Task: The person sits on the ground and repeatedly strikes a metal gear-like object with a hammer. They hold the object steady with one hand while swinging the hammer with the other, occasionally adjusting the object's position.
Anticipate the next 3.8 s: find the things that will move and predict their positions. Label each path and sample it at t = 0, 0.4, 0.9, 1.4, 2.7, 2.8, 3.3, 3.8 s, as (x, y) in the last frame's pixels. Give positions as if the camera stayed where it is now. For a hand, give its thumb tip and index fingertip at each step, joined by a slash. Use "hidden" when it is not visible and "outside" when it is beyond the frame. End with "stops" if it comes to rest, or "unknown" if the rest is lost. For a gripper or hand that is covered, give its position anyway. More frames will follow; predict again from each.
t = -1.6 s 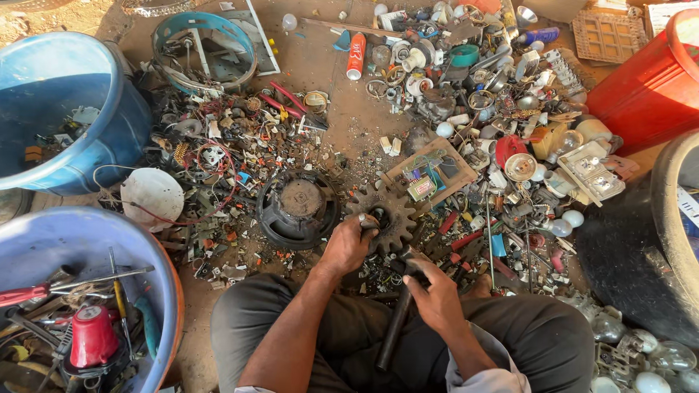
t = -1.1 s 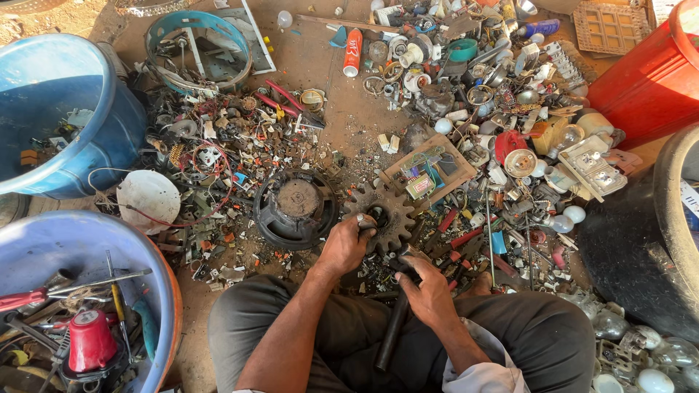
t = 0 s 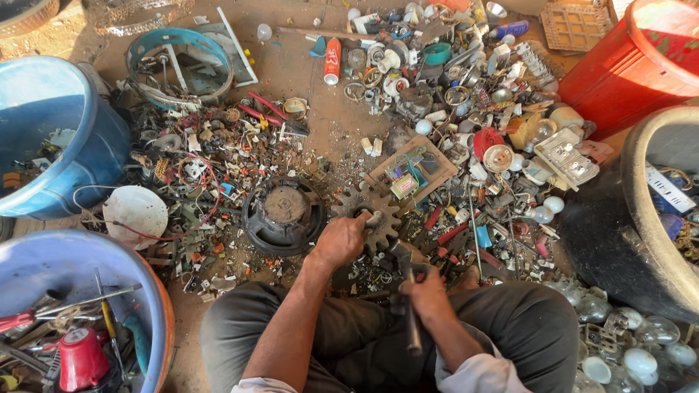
metal hammer with dark handle: (408, 286) (420, 272) (417, 222) (424, 219) (419, 216) (396, 230) (395, 236) (438, 255)
flat dark metal piece: (369, 217) (369, 218) (366, 216) (366, 218) (366, 221) (364, 221) (355, 216) (347, 212)
left hand: (360, 230)/(365, 218) (358, 230)/(365, 218) (360, 228)/(363, 220) (362, 229)/(361, 221) (358, 233)/(361, 222) (359, 232)/(361, 222) (357, 238)/(362, 224) (356, 221)/(348, 226)
right hand: (400, 285)/(412, 267) (411, 288)/(415, 276) (423, 266)/(433, 218) (426, 260)/(437, 212) (423, 255)/(429, 220) (408, 261)/(414, 220) (406, 262)/(412, 222) (433, 262)/(430, 250)

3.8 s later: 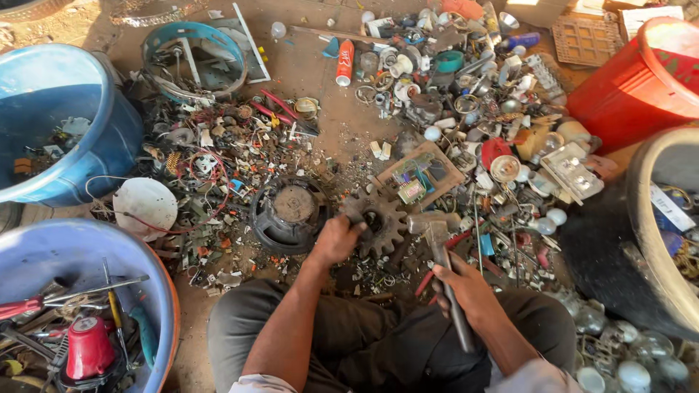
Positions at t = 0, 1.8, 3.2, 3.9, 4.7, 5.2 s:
metal hammer with dark handle: (443, 262) (436, 281) (396, 243) (397, 270) stops
flat dark metal piece: (354, 216) (370, 235) (354, 229) (388, 270) (252, 193) (344, 227)
left hand: (363, 225)/(355, 230) (361, 246)/(366, 235) (357, 241)/(352, 239) (396, 283)/(393, 281) (263, 207)/(258, 204) (337, 239)/(338, 228)

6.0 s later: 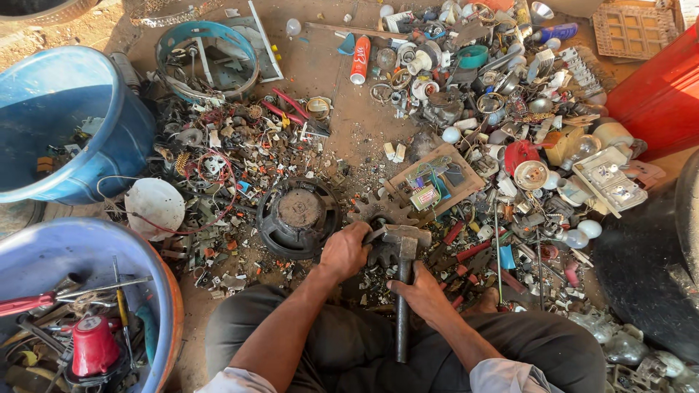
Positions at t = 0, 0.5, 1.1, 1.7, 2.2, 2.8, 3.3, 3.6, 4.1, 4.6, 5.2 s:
metal hammer with dark handle: (404, 275) (406, 276) (405, 276) (406, 276) (405, 276) (417, 277) (411, 276) (471, 294) (450, 282) (444, 266) (516, 292)
left hand: (367, 247)/(367, 234) (366, 247)/(368, 236) (380, 242)/(386, 232) (384, 247)/(391, 238) (385, 251)/(393, 241) (368, 250)/(380, 240) (373, 252)/(381, 246) (371, 256)/(378, 240) (370, 249)/(377, 239) stops
right hand: (389, 285)/(403, 276) (390, 284)/(402, 276) (390, 284)/(403, 276) (390, 284)/(402, 276) (389, 285)/(401, 276) (413, 265)/(408, 265) (414, 304)/(427, 263) (451, 328)/(472, 290) (436, 319)/(453, 285) (435, 307)/(451, 272) (460, 308)/(469, 289)

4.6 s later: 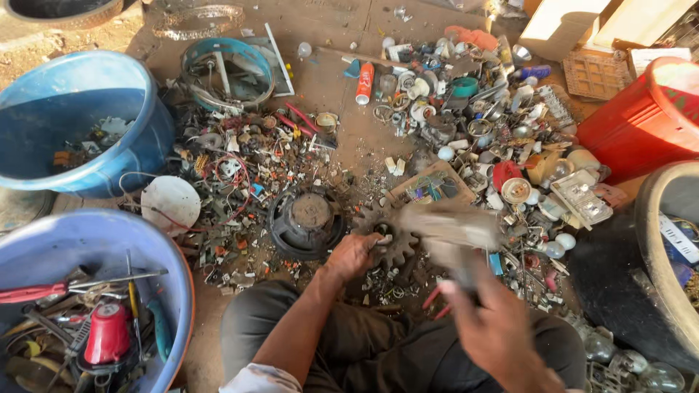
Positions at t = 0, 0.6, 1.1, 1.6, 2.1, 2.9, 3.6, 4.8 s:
metal hammer with dark handle: (459, 251) (522, 270) (474, 247) (433, 297) (416, 253) (419, 321) (412, 297) (412, 297)
flat dark metal piece: (382, 239) (379, 239) (381, 238) (384, 240) (373, 244) (308, 212) (230, 209) (238, 205)
left hand: (382, 250)/(382, 242) (378, 248)/(380, 245) (380, 249)/(382, 241) (384, 246)/(386, 238) (378, 252)/(382, 240) (319, 214)/(319, 208) (241, 201)/(239, 203) (252, 200)/(251, 202)
right hand: (450, 288)/(463, 258) (473, 287)/(479, 272) (456, 279)/(469, 251) (425, 286)/(424, 287) (419, 274)/(431, 245) (409, 319)/(419, 313) (312, 276)/(311, 266) (287, 260)/(293, 255)

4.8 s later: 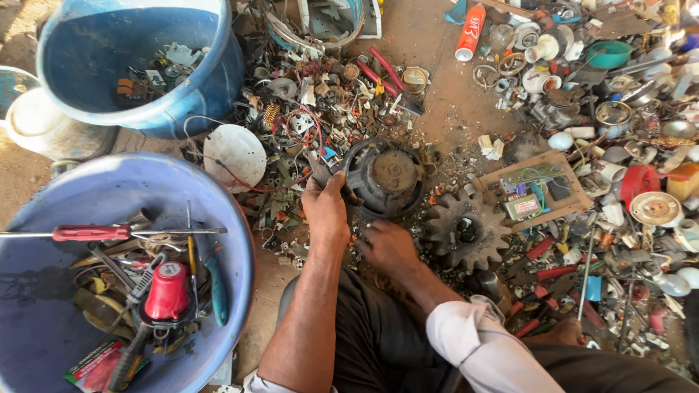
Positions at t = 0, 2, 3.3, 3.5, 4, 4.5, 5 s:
metal hammer with dark handle: (494, 293) (494, 293) (506, 284) (484, 273) (488, 283) stops
flat dark metal piece: (324, 175) (451, 284) (442, 229) (441, 225) (438, 229) (431, 225) (428, 232)
left hand: (341, 171)/(339, 173) (466, 283)/(465, 277) (452, 245)/(442, 241) (452, 244)/(444, 238) (451, 242)/(442, 238) stops
right hand: (362, 239)/(367, 234) (581, 381)/(561, 361) (507, 311)/(519, 293) (486, 286)/(498, 265) (484, 288)/(493, 274) (482, 289)/(493, 277) (491, 285)/(503, 270)

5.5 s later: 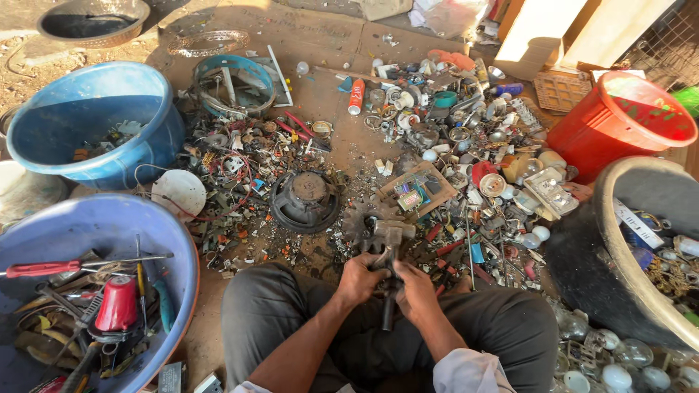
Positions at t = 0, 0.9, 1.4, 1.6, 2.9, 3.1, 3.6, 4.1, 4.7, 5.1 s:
flat dark metal piece: (381, 260) (369, 226) (324, 212) (318, 212) (284, 201) (290, 206) (363, 223) (341, 202) (351, 201) (328, 210)
left hand: (386, 269)/(383, 262) (372, 235)/(360, 235) (340, 215)/(335, 221) (336, 214)/(332, 219) (299, 208)/(292, 213) (305, 208)/(297, 216) (357, 229)/(359, 223) (353, 209)/(355, 206) (356, 204)/(357, 199) (329, 204)/(326, 194)
right hand: (401, 264)/(396, 263) (383, 254)/(383, 256) (369, 238)/(368, 236) (366, 242)/(367, 240) (535, 304)/(550, 300) (423, 262)/(427, 253) (395, 256)/(401, 247) (396, 256)/(402, 249) (399, 246)/(406, 244) (373, 230)/(367, 223)

